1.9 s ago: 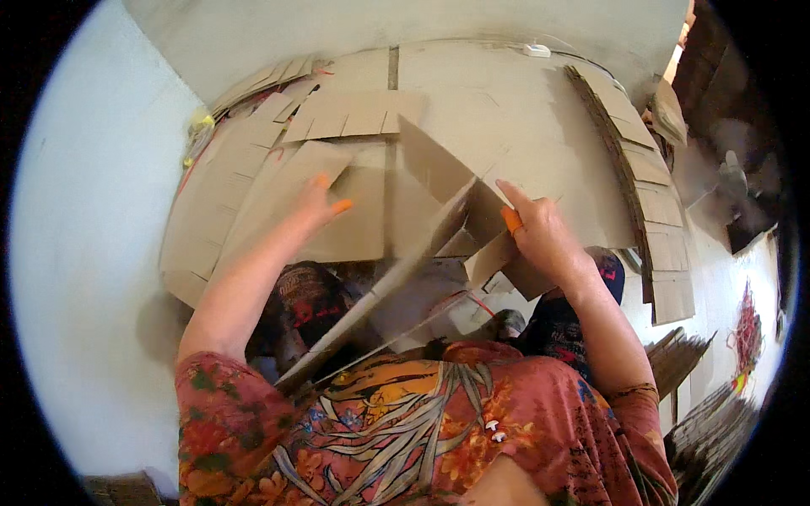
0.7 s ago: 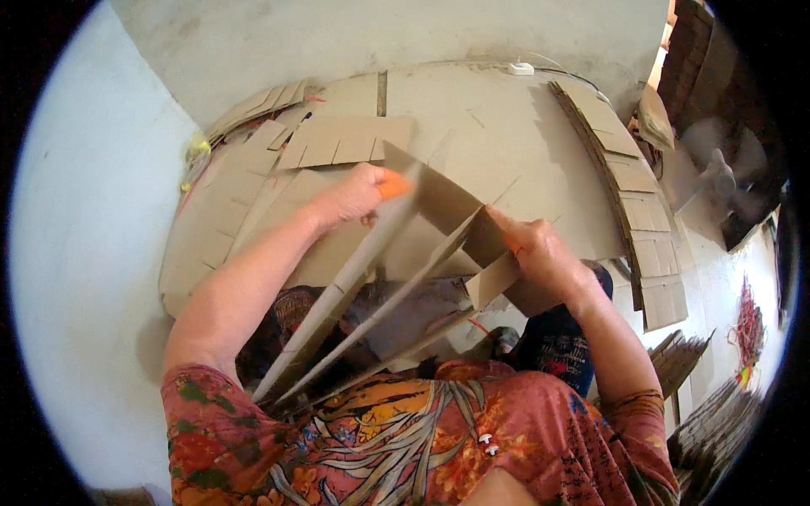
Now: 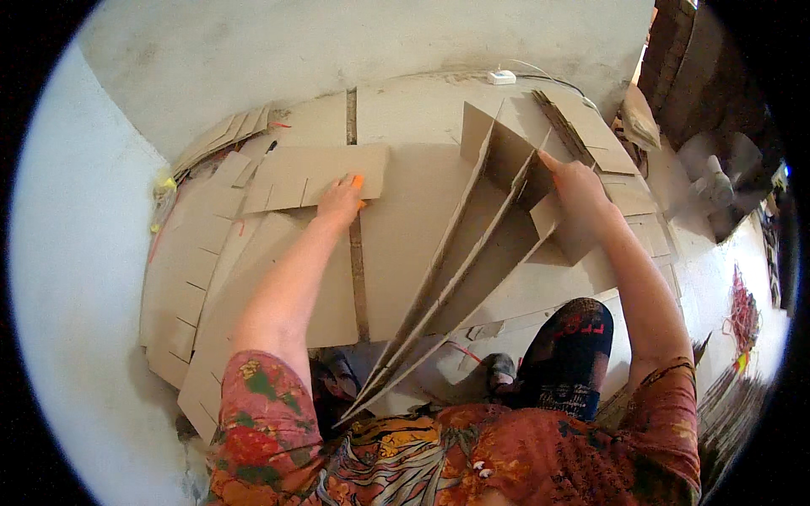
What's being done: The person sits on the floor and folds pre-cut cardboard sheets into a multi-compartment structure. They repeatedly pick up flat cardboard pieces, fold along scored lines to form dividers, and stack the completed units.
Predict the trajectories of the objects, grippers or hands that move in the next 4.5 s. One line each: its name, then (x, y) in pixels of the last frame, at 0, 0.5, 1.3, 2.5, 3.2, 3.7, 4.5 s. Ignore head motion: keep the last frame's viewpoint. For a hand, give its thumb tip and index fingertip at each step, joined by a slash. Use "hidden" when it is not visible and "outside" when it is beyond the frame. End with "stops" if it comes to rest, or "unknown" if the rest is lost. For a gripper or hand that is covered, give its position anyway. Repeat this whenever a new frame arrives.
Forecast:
cardboard divider grid: (487, 221) (500, 234) (500, 234) (500, 234) (462, 280) (466, 275) (505, 248)
long slotted cardboard strip: (430, 272) (434, 238) hidden hidden hidden hidden hidden
short slotted cardboard sheet: (316, 177) (359, 170) (539, 274) (587, 217) (570, 167) (548, 222) (533, 217)
left hand: (361, 201)/(358, 180) (365, 213)/(381, 185) (288, 340)/(286, 335) (306, 324)/(302, 321) (352, 307)/(350, 296) (334, 308)/(331, 299) (518, 301)/(516, 275)
right hand: (565, 180)/(545, 156) (541, 257)/(535, 232) (574, 332)/(569, 320) (636, 314)/(632, 300) (638, 233)/(635, 218) (613, 251)/(609, 244) (588, 261)/(584, 254)

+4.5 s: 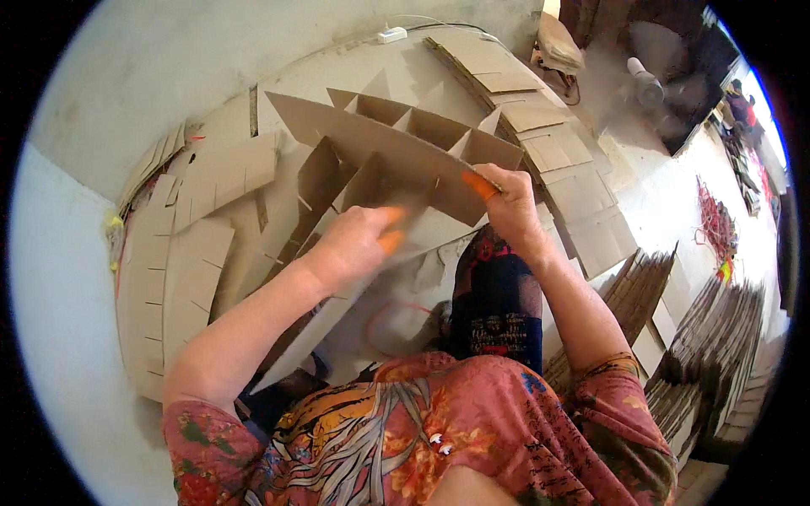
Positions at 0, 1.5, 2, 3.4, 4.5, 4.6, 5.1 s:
cardboard divider grid: (373, 190) (379, 207) (360, 185) (321, 208) (352, 187) (346, 183) (346, 170)
short slotted cardboard sheet: (386, 152) (392, 179) (377, 155) hidden hidden hidden hidden
short slotted cardboard sheet: (228, 177) (228, 177) (225, 176) (326, 139) (335, 189) (333, 185) (333, 163)
short slotted cardboard sheet: hidden hidden hidden (181, 181) (181, 181) (181, 181) (203, 177)
left hand: (400, 238)/(397, 213) (308, 173)/(293, 177) (264, 193)/(252, 181) (257, 129)/(261, 128) (286, 193)/(288, 172) (259, 186)/(261, 177) (256, 187)/(255, 175)
right hand: (472, 181)/(466, 175) (481, 222)/(481, 220) (456, 174)/(459, 174) (442, 177)/(440, 165) (458, 211)/(417, 171) (461, 201)/(420, 167) (458, 175)/(418, 147)

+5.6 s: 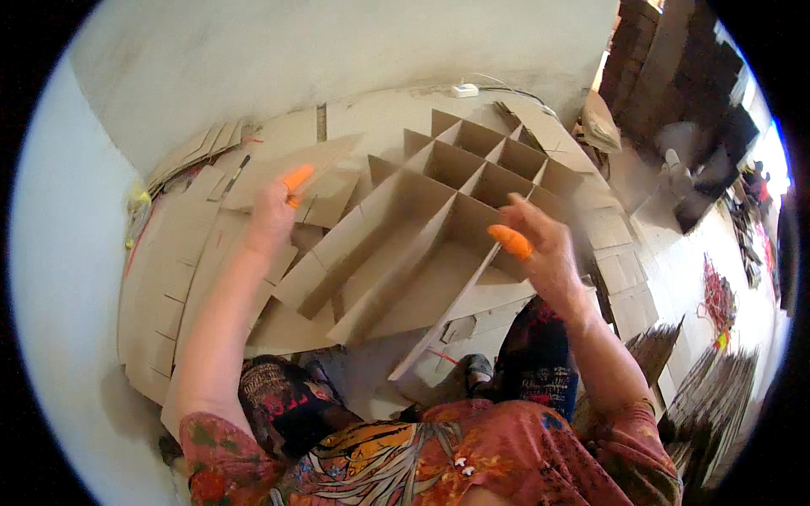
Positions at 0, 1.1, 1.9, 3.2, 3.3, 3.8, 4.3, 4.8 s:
cardboard divider grid: (443, 209) (443, 209) (419, 253) (478, 224) (474, 224) (471, 227) (463, 235) (463, 235)
short slotted cardboard sheet: (291, 171) (447, 241) (466, 230) (472, 269) (468, 266) (479, 266) (457, 269) (454, 259)
left hand: (299, 196)/(305, 171) (325, 175)/(326, 172) (438, 299)/(435, 284) (429, 343)/(425, 335) (428, 346)/(426, 337) (331, 291)/(322, 274) (333, 288)/(330, 276) (315, 294)/(311, 283)
right hand: (499, 232)/(512, 196) (533, 251)/(529, 243) (543, 245)/(538, 231) (520, 287)/(515, 278) (519, 290)/(515, 282) (529, 288)/(522, 246) (532, 281)/(512, 250) (538, 264)/(517, 231)

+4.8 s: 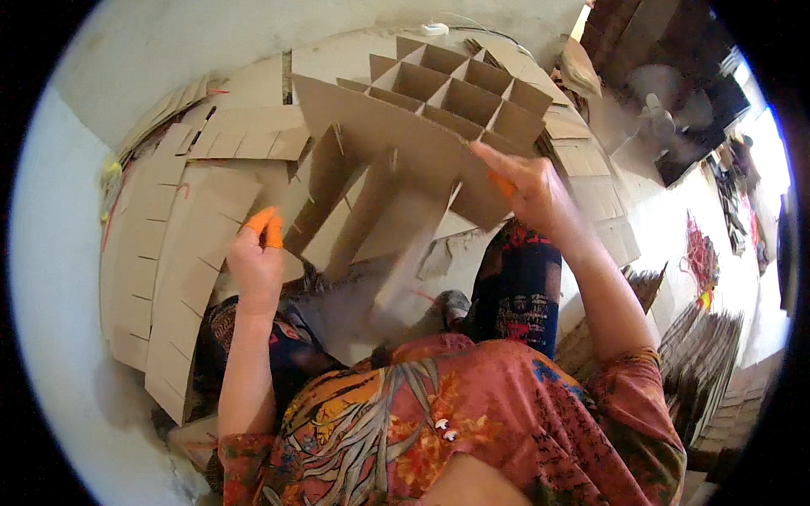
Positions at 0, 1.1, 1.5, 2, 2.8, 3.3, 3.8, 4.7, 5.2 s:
cardboard divider grid: (418, 139) (408, 130) (435, 93) (381, 97) (381, 97) (381, 97) (381, 97) (403, 133) (432, 127)
short slotted cardboard sheet: (399, 145) (408, 159) hidden hidden hidden hidden hidden hidden hidden
short slotted cardboard sheet: (251, 133) (251, 133) (256, 131) (243, 97) (396, 128) (383, 177) (370, 174) (388, 194) (406, 202)
left hand: (276, 222)/(272, 212) (256, 208)/(250, 195) (277, 157)/(277, 142) (251, 128)/(252, 102) (277, 120)/(275, 106) (271, 155)/(276, 151) (277, 194)/(258, 176) (325, 212)/(304, 190) (343, 217)/(328, 192)
right hand: (506, 179)/(480, 143) (421, 151)/(390, 130) (411, 140)/(384, 121) (403, 120)/(410, 101) (527, 202)/(522, 186) (485, 217)/(479, 209) (477, 211)/(489, 156) (422, 198)/(392, 172) (486, 157)/(508, 143)

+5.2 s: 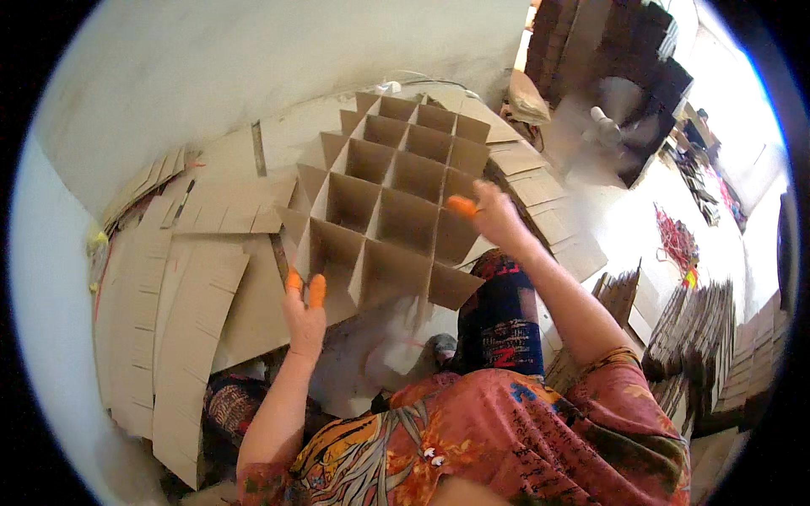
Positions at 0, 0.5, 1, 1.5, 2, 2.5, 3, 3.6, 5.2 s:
cardboard divider grid: (392, 190) (394, 195) (435, 174) (522, 140) (506, 166) (513, 170) stops
cardboard divider grid: (232, 206) (232, 206) (232, 206) (232, 206) (232, 206) (232, 206) (230, 206) (392, 259) (371, 251)
long slotted cardboard strip: (192, 348) (192, 348) (192, 348) (192, 348) (192, 348) (192, 348) (192, 348) (192, 348) (377, 362)
left hand: (325, 280)/(308, 260) (408, 320)/(410, 277) (348, 287)/(336, 268) (346, 286)/(333, 268) (339, 290)/(327, 273) (320, 279)/(311, 262) (244, 223)/(247, 216) (359, 336)/(364, 313) (394, 283)/(386, 267)
right hand: (443, 207)/(462, 191) (422, 248)/(426, 210) (479, 228)/(466, 207) (541, 202)/(538, 183) (525, 229)/(523, 206) (448, 295)/(442, 281) (432, 299)/(433, 294) (418, 299)/(406, 289) (434, 271)/(431, 267)

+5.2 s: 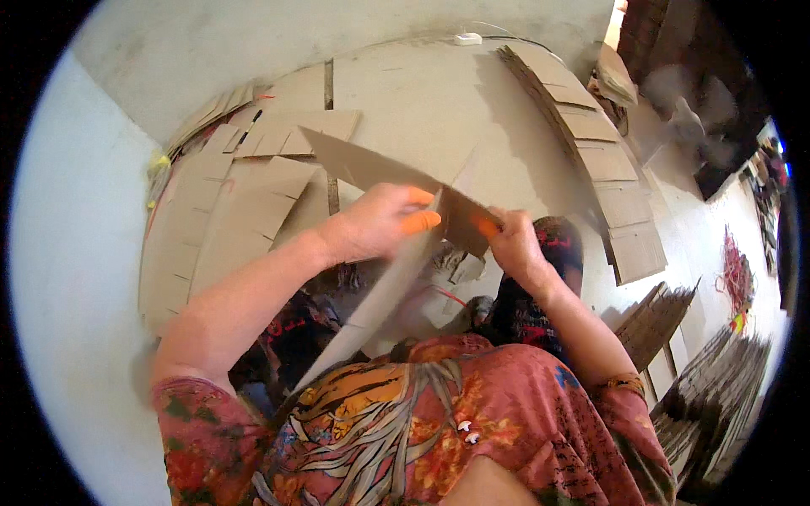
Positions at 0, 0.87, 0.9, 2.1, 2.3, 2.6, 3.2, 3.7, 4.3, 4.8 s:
cardboard divider grid: (405, 183) (391, 191) (384, 187) (404, 220) (403, 223) (401, 220) (412, 222) (423, 187) (436, 157) (402, 231)
long slotted cardboard strip: (380, 297) (323, 337) (320, 335) (334, 342) (333, 349) (338, 333) (378, 322) (392, 249) hidden hidden
long slotted cardboard strip: (240, 234) (249, 270) (252, 270) (328, 300) (330, 311) (328, 292) (369, 277) (391, 213) hidden hidden
long slotted cardboard strip: hidden hidden hidden (236, 257) (237, 257) (277, 279) (315, 277) (373, 227) hidden hidden
short slotted cardboard sheet: (291, 133) (291, 133) (291, 133) (291, 133) (291, 133) (291, 133) (291, 133) (294, 136) (293, 138) (456, 95)
left hand: (430, 224)/(428, 208) (267, 195)/(270, 181) (274, 194)/(277, 178) (252, 224)/(243, 233) (249, 207)/(240, 218) (319, 182)/(307, 180) (370, 176)/(368, 180) (322, 167)/(316, 148) (305, 151)/(307, 143) (415, 192)/(413, 155)
right hand: (480, 223)/(478, 218) (470, 206)/(457, 186) (470, 206)/(456, 185) (463, 202)/(447, 170) (470, 211)/(449, 181) (473, 201)/(446, 163) (478, 203)/(454, 178) (502, 133)/(484, 115) (477, 111)/(480, 86) (543, 151)/(538, 138)

